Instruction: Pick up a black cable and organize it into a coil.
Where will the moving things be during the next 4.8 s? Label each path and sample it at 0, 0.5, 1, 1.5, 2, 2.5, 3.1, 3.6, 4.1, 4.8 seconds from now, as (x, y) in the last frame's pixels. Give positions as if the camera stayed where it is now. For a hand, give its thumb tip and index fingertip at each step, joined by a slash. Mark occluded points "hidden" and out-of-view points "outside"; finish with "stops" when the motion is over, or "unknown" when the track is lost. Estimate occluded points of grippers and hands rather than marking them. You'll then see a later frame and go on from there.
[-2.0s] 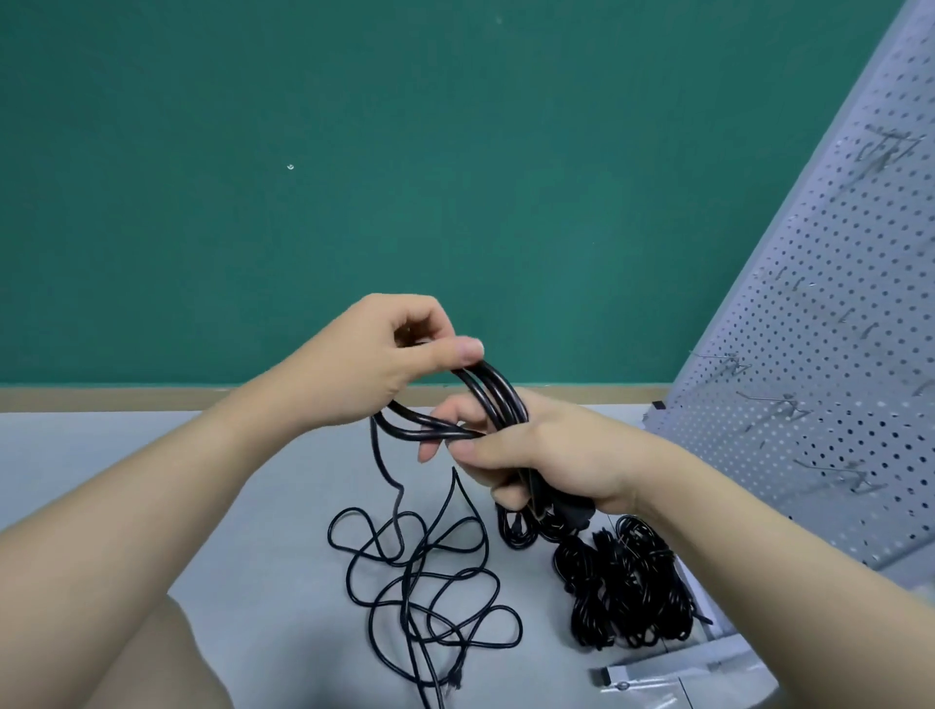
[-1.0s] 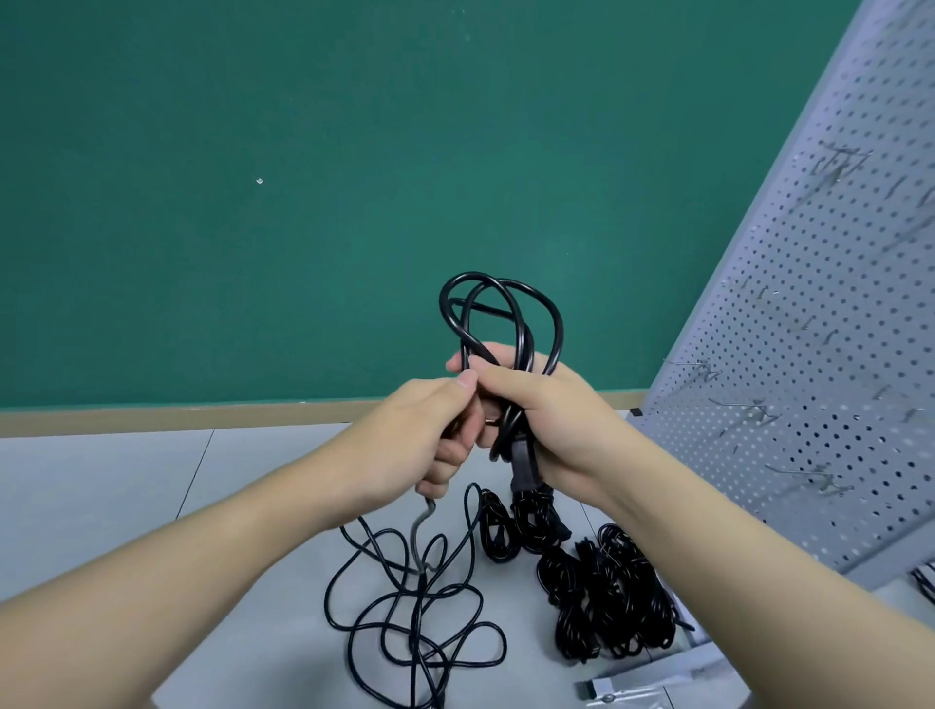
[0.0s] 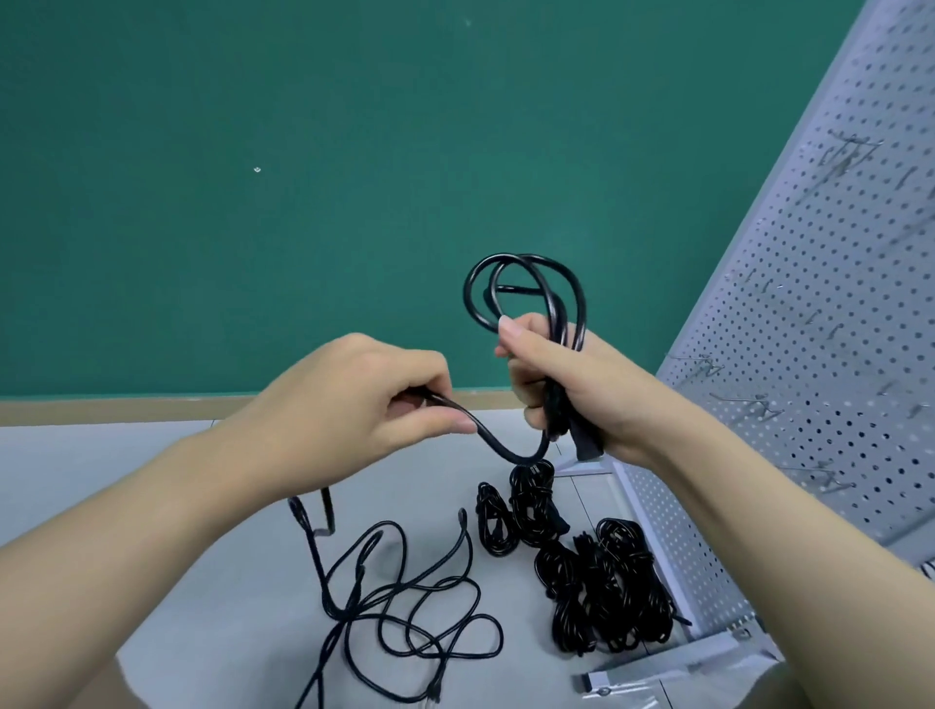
long black power cable: (555, 322) (460, 435) (498, 339) (508, 324) (540, 314) (520, 333) (616, 264) (627, 270) (631, 269) (584, 301)
left hand: (481, 417)/(432, 420) (453, 412)/(420, 377) (387, 339)/(380, 385) (404, 341)/(450, 338) (451, 372)/(451, 421) (485, 397)/(467, 479) (484, 403)/(450, 463) (411, 424)/(404, 451) (464, 432)/(402, 459) (441, 346)/(398, 403)
right hand: (493, 324)/(503, 358) (452, 496)/(430, 491) (475, 408)/(458, 389) (475, 366)/(452, 357) (502, 340)/(477, 335) (469, 360)/(475, 384) (572, 273)/(585, 287) (589, 286)/(593, 295) (590, 284)/(595, 291) (539, 314)/(542, 318)

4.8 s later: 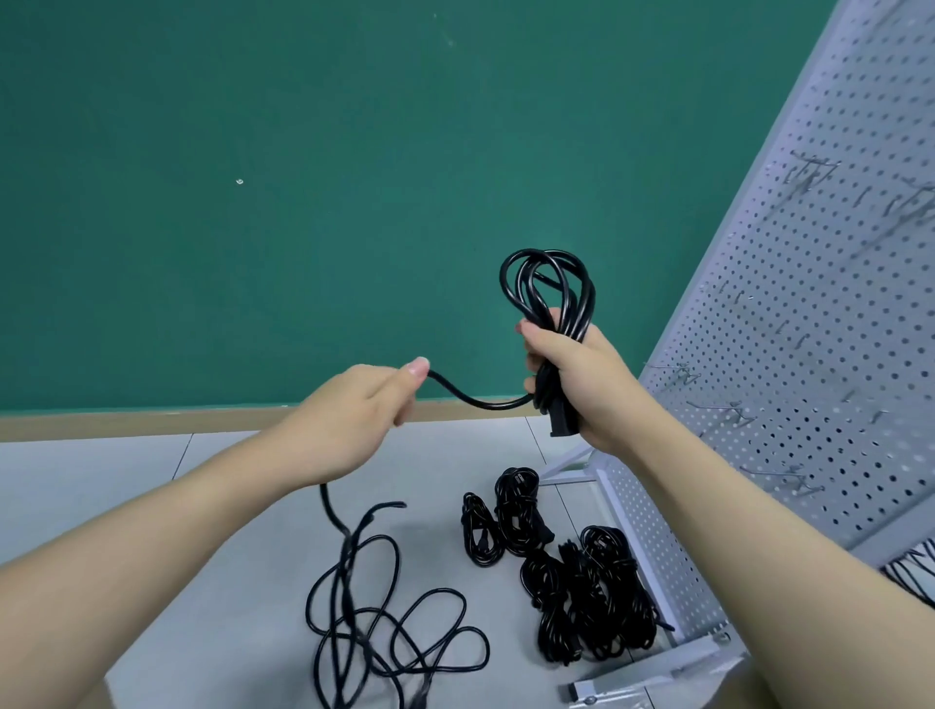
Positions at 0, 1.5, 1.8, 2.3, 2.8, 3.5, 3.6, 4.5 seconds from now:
long black power cable: (562, 314) (430, 443) (433, 411) (486, 367) (502, 351) (549, 327) (550, 327) (525, 335)
left hand: (424, 359)/(381, 416) (438, 400)/(372, 394) (409, 365)/(373, 375) (365, 333)/(352, 367) (385, 344)/(387, 384) (418, 363)/(405, 394) (410, 362)/(402, 387) (475, 398)/(472, 438)
right hand: (520, 327)/(523, 331) (410, 495)/(410, 485) (429, 460)/(416, 453) (477, 440)/(458, 413) (486, 392)/(478, 387) (521, 379)/(512, 356) (523, 372)/(513, 352) (487, 354)/(485, 371)

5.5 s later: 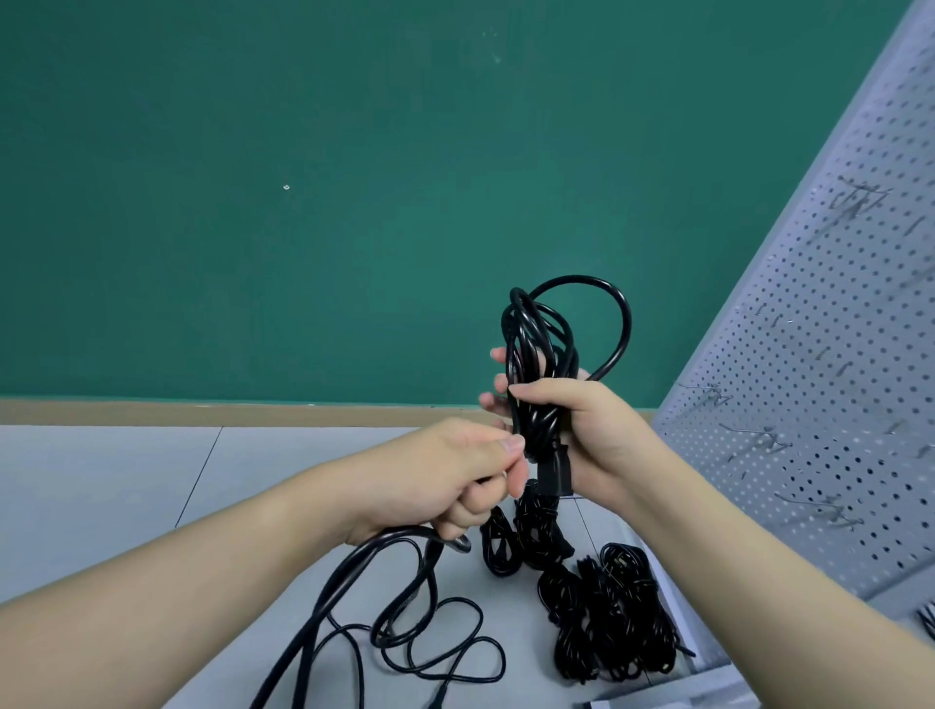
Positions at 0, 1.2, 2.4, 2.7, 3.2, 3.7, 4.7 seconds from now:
long black power cable: (541, 357) (524, 402) (575, 338) (532, 384) (576, 341) (623, 323) (489, 444)
left hand: (520, 438)/(513, 488) (487, 382)/(461, 360) (475, 381)/(500, 433) (490, 381)/(484, 443) (508, 413)/(514, 478) (500, 456)/(469, 477) (486, 423)/(486, 386)
right hand: (505, 393)/(487, 360) (503, 439)/(488, 432) (538, 354)/(529, 346) (492, 401)/(494, 436) (541, 350)/(538, 357) (588, 333)/(598, 344) (475, 461)/(452, 476)

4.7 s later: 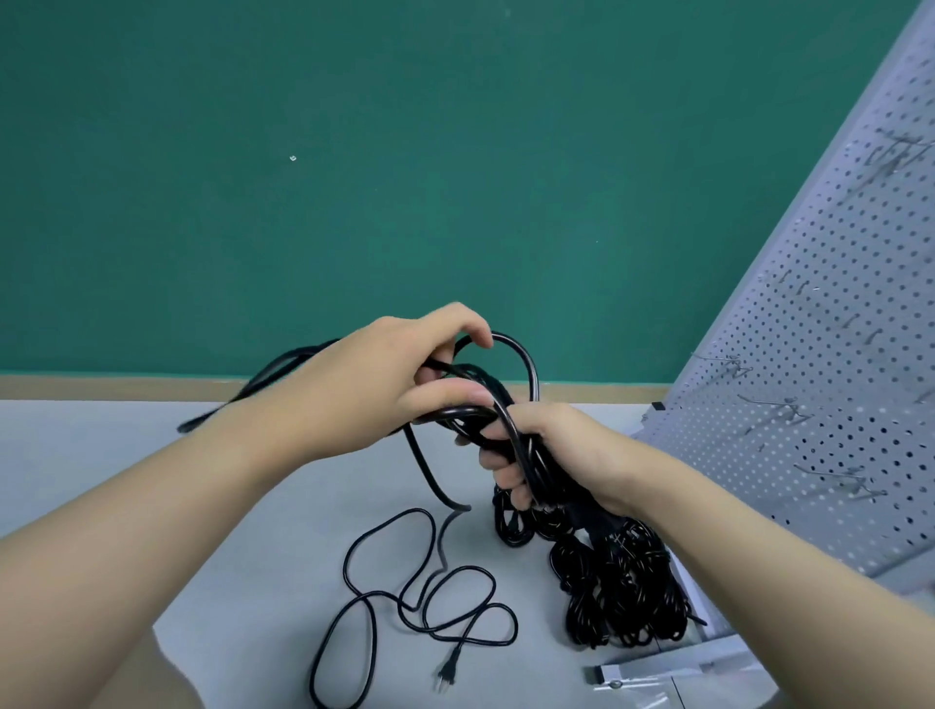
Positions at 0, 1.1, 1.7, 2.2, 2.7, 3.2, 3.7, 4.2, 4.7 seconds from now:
long black power cable: (497, 409) (537, 350) (566, 322) (541, 343) (632, 280) (628, 301) (516, 390) (479, 421) (561, 357)
left hand: (493, 387)/(493, 352) (439, 305)/(403, 374) (463, 340)/(466, 369) (517, 384)/(481, 463) (499, 381)/(474, 437) (495, 420)/(442, 440) (504, 397)/(450, 406) (481, 411)/(397, 374) (436, 340)/(388, 355)
right hand: (483, 426)/(461, 443) (512, 406)/(490, 383) (530, 350)/(526, 337) (493, 363)/(491, 364) (590, 306)/(589, 289) (588, 327)/(586, 324) (469, 444)/(450, 403) (481, 460)/(480, 450) (565, 418)/(537, 398)

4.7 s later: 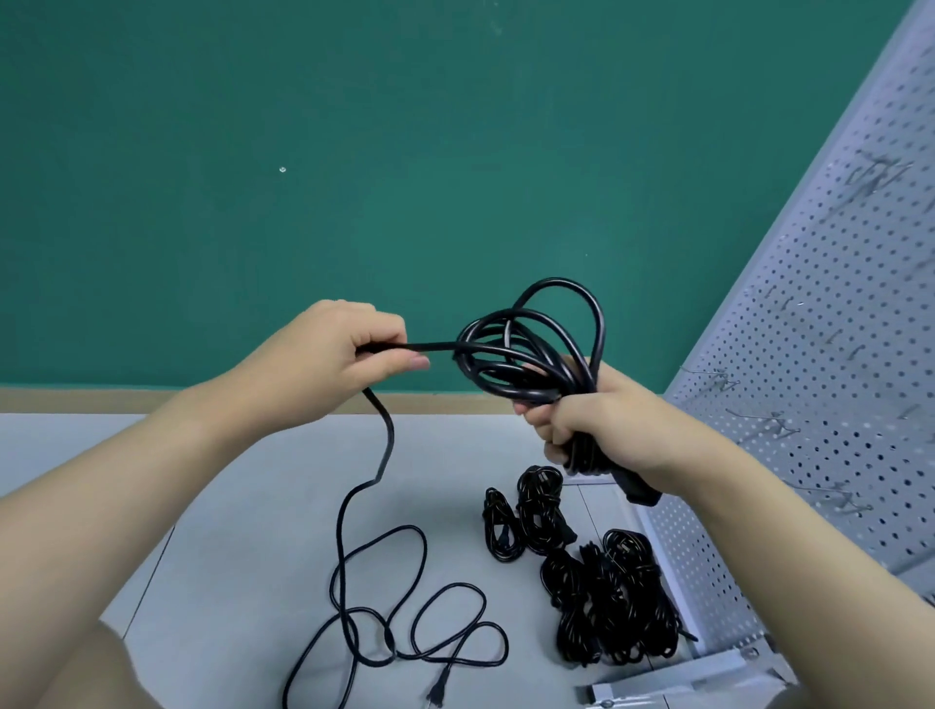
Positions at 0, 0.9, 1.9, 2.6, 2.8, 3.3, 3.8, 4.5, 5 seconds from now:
long black power cable: (552, 374) (594, 330) (694, 292) (672, 321) (641, 321) (613, 342) (539, 357) (573, 341) (537, 350)
left hand: (426, 357)/(377, 371) (472, 444)/(479, 403) (356, 440)/(369, 457) (448, 327)/(461, 388) (461, 420)/(461, 396) (477, 318)/(488, 355) (463, 329)/(464, 354) (468, 351)/(477, 370) (490, 378)/(478, 406)
right hand: (556, 437)/(528, 417) (581, 394)/(561, 353) (661, 335)/(675, 316) (641, 370)/(640, 357) (622, 374)/(626, 355) (621, 382)/(616, 373) (535, 399)/(524, 381) (547, 383)/(558, 370) (508, 406)/(496, 388)

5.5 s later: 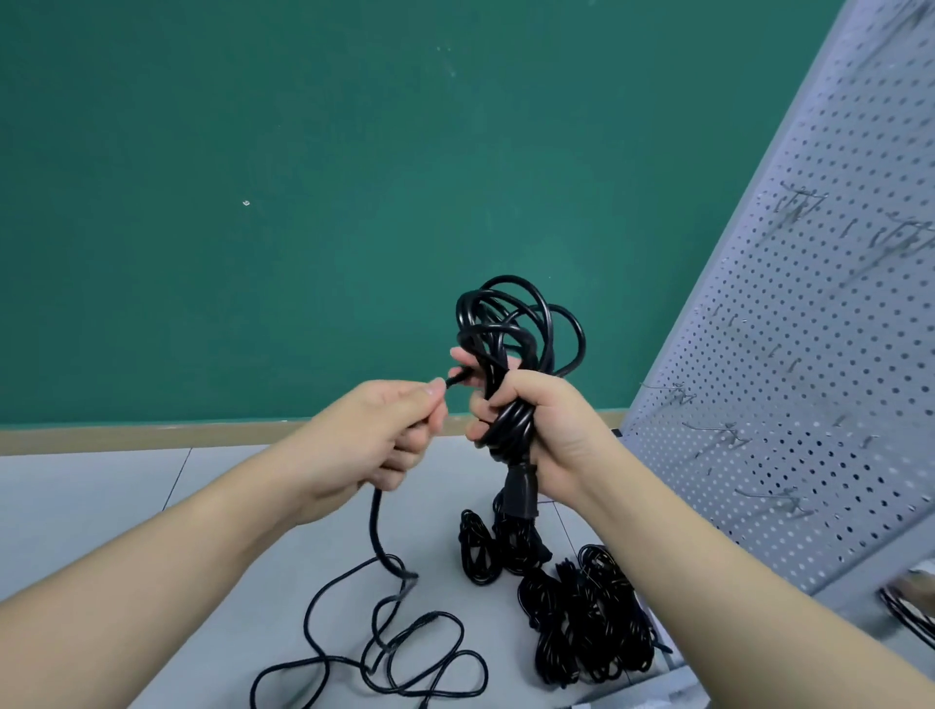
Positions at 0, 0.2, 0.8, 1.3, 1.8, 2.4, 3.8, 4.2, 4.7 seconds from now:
long black power cable: (508, 354) (508, 361) (527, 363) (515, 365) (514, 372) (477, 389) (462, 433) (437, 457) (448, 444)
left hand: (444, 385)/(431, 429) (423, 368)/(398, 409) (422, 371)/(400, 408) (432, 365)/(409, 410) (370, 317)/(351, 348) (447, 447)/(435, 459) (435, 382)/(398, 388) (438, 414)/(381, 410) (409, 339)/(372, 384)
right hand: (486, 402)/(445, 365) (481, 419)/(457, 396) (488, 405)/(483, 385) (476, 408)/(468, 391) (480, 417)/(458, 395) (433, 423)/(425, 414) (423, 390)/(400, 449) (441, 523)/(437, 509) (432, 519)/(443, 506)

